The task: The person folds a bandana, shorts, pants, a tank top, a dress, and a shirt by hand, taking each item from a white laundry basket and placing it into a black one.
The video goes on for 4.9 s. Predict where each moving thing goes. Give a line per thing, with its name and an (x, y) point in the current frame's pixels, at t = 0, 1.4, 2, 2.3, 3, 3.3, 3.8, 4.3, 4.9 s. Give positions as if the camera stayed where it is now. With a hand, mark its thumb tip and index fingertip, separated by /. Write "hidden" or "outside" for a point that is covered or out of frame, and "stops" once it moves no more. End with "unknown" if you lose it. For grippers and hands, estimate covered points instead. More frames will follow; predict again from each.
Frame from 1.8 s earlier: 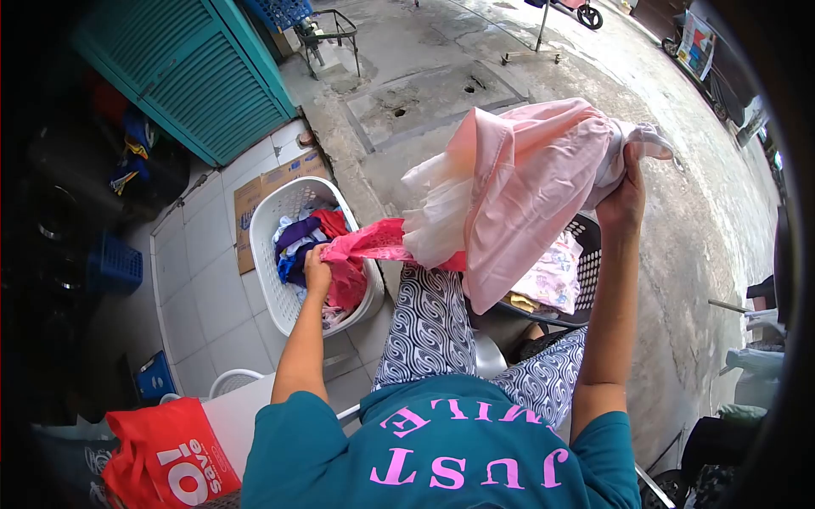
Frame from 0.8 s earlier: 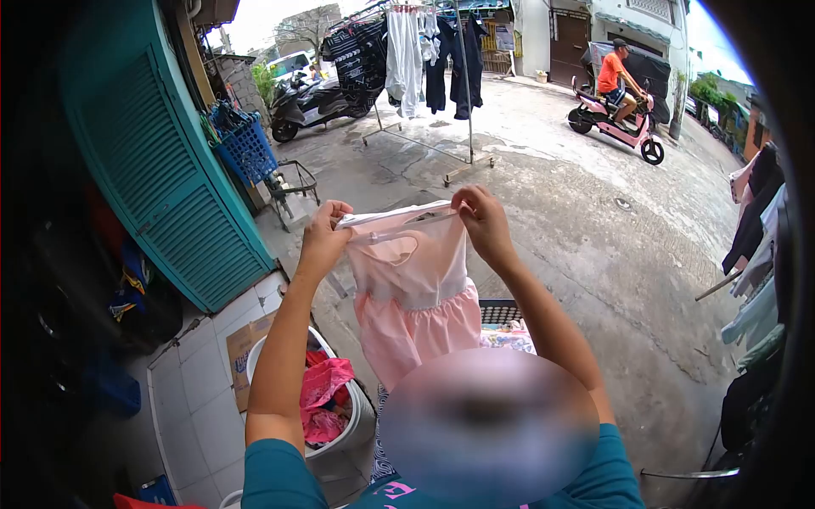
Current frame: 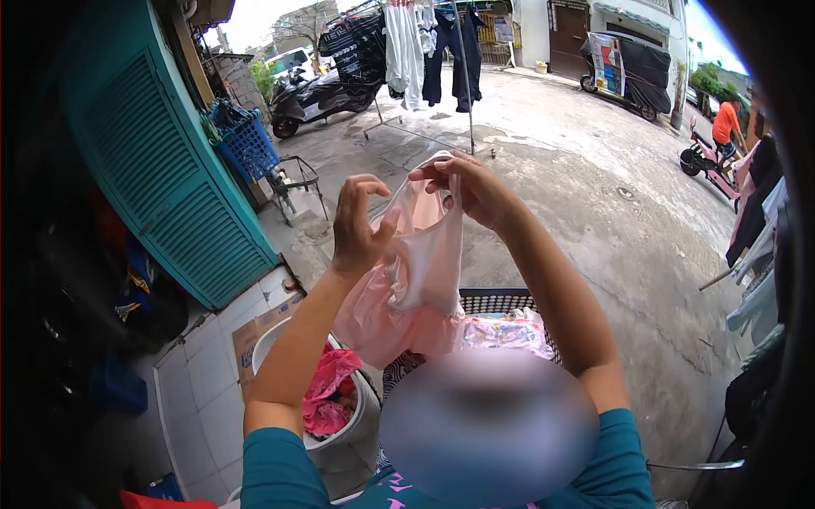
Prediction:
pale pink dress: (410, 280) (448, 235) (427, 359) (442, 314) (499, 328) (519, 304) (525, 249) (524, 234) (513, 275)
left hand: (396, 209)/(382, 191) (374, 183)/(363, 169) (390, 305)/(395, 302) (377, 262)/(383, 252) (449, 281)/(452, 274) (475, 251)/(478, 246) (482, 202)/(484, 198) (475, 193)/(471, 189) (470, 309)/(468, 300)
right hand: (440, 164)/(432, 167) (571, 191)/(566, 155) (475, 307)/(474, 317) (499, 281)/(501, 244) (568, 304)/(566, 299) (581, 267)/(580, 262) (576, 219)/(578, 216) (560, 204)/(563, 202) (555, 305)/(558, 291)

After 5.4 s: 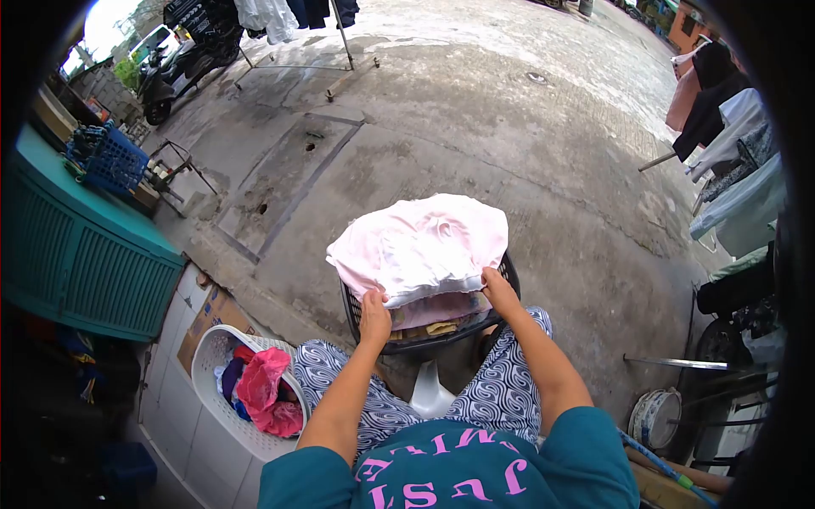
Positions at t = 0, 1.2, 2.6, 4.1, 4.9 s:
pale pink dress: (423, 248) (427, 280) (429, 270) stops
pink paisley bandana: (267, 389) (267, 389) (261, 396) (306, 288) (412, 290)
left hand: (383, 309)/(382, 299) (388, 320)/(385, 318) (270, 358)/(266, 354) (216, 293)/(206, 274) (303, 399)/(304, 396)
right hand: (486, 286)/(486, 280) (470, 304)/(471, 299) (465, 319)/(459, 310) (415, 143)/(416, 138) (574, 352)/(575, 347)

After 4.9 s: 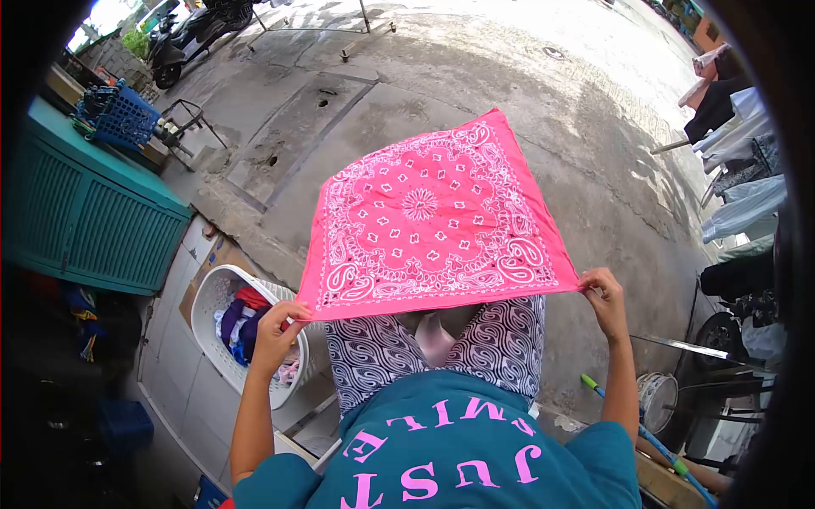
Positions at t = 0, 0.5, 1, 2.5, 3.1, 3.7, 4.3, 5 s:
pink paisley bandana: (423, 216) (430, 304) (431, 300) (406, 214) (376, 85) (416, 212) (419, 194) (403, 273)
left hand: (304, 322)/(305, 318) (318, 332)/(318, 323) (324, 283)/(319, 283) (265, 208)/(264, 187) (193, 118)/(200, 105) (226, 174)/(230, 167) (439, 224)/(425, 195) (353, 242)/(352, 227)
right hand: (583, 292)/(584, 286) (564, 297)/(567, 299) (515, 274)/(520, 270) (557, 182)/(546, 165) (570, 74)/(556, 61) (595, 153)/(592, 149) (436, 214)/(423, 203) (477, 273)/(472, 261)

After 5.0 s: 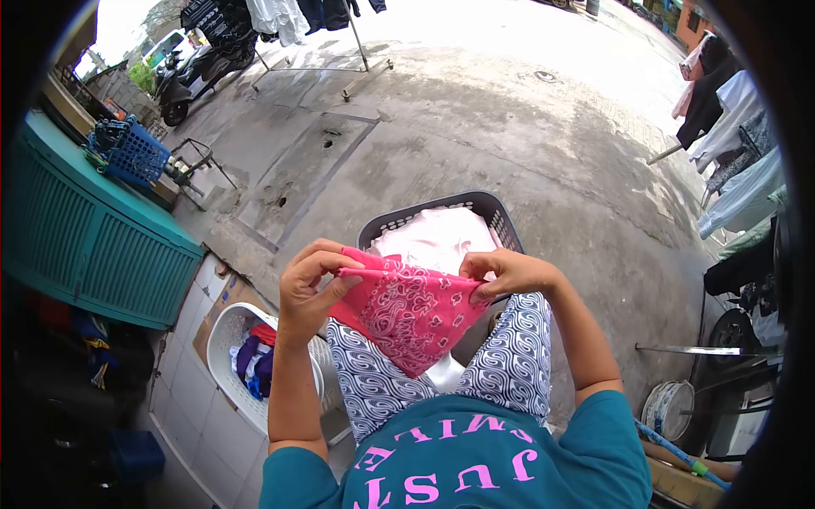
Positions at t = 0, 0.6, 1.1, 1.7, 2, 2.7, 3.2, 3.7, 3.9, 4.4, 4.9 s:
pink paisley bandana: (407, 305) (402, 207) (422, 261) stops
purple pants: (256, 363) (256, 363) (256, 363) (256, 363) (263, 362) (199, 368) (120, 338) (267, 319) (348, 332) (357, 299) (280, 136)
left hand: (359, 278)/(358, 265) (346, 239)/(345, 235) (368, 309)/(363, 296) (285, 342)/(277, 340) (291, 353)/(283, 352) (173, 370)/(167, 365) unknown
right hand: (475, 301)/(470, 290) (463, 208)/(462, 201) (469, 304)/(473, 301) (469, 313)/(472, 306) (476, 313)/(472, 305) (465, 277)/(459, 274) (405, 302)/(400, 289) (368, 318)/(362, 307) (365, 328)/(363, 306) (374, 266)/(379, 251) outside

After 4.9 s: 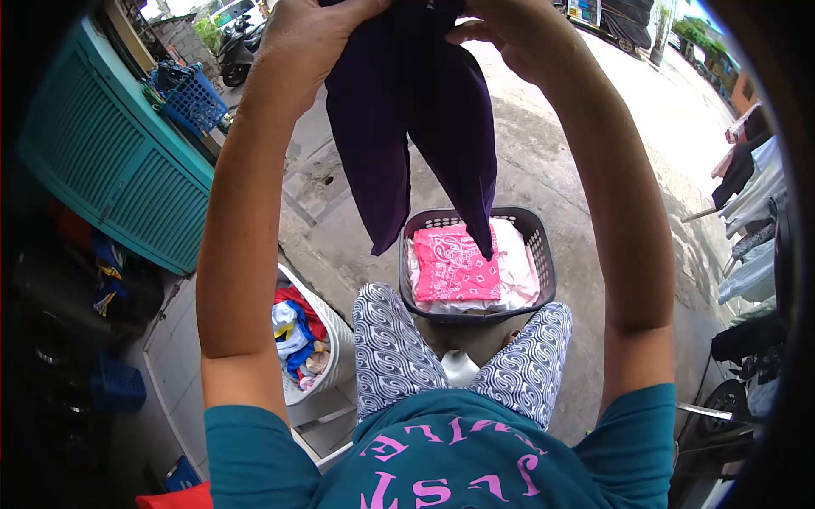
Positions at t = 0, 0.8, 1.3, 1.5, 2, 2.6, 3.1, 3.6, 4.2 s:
purple pants: (414, 95) (441, 176) (457, 153) (474, 148) (471, 157) (483, 147) (511, 215) (435, 296) (440, 288)
left hand: (381, 4)/outside (416, 28)/outside (408, 211)/(409, 191) (406, 233)/(405, 216) (372, 251)/(374, 243) (401, 265)/(411, 252) (430, 344)/(440, 312) (323, 309)/(333, 304) (356, 281)/(353, 273)
right hand: outside (435, 51)/(421, 17) (469, 74)/(415, 37) (489, 52)/(438, 11) (479, 31)/outside outside (552, 69)/(539, 50) (534, 255)/(530, 255) (523, 250)/(527, 241)

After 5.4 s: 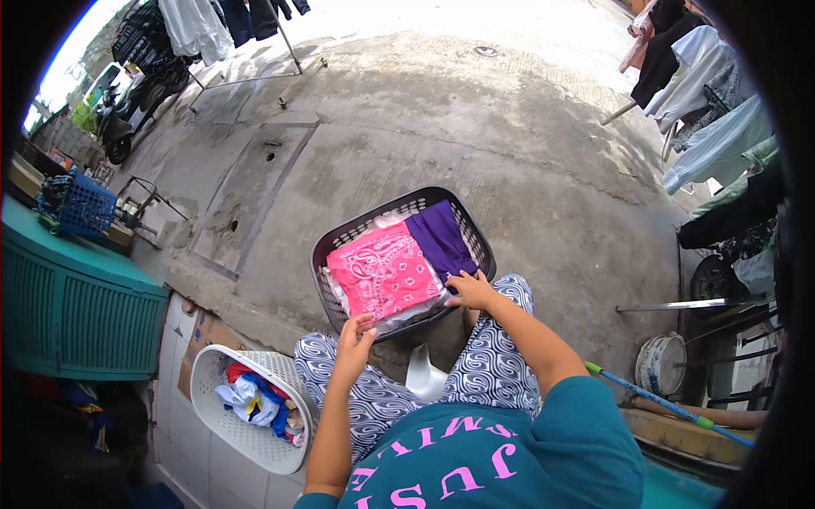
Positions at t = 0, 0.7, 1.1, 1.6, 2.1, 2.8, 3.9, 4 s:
white, blue and yellow tank top: (250, 400) (250, 400) (250, 400) (240, 402) (241, 379) (166, 253) (318, 391) (353, 406)
left hand: (373, 331)/(370, 317) (294, 389)/(289, 381) (275, 394)/(270, 389) (242, 400)/(236, 402) (217, 403)/(182, 363) (103, 297)/(107, 267) (303, 481)/(315, 471) (336, 477)/(347, 471)
right hand: (447, 305)/(448, 285) (445, 298)/(451, 298) (447, 300)/(444, 297) (413, 297)/(408, 298) (226, 364)/(224, 357) (159, 250)/(143, 176) (425, 425)/(418, 412) (428, 415)/(437, 412)

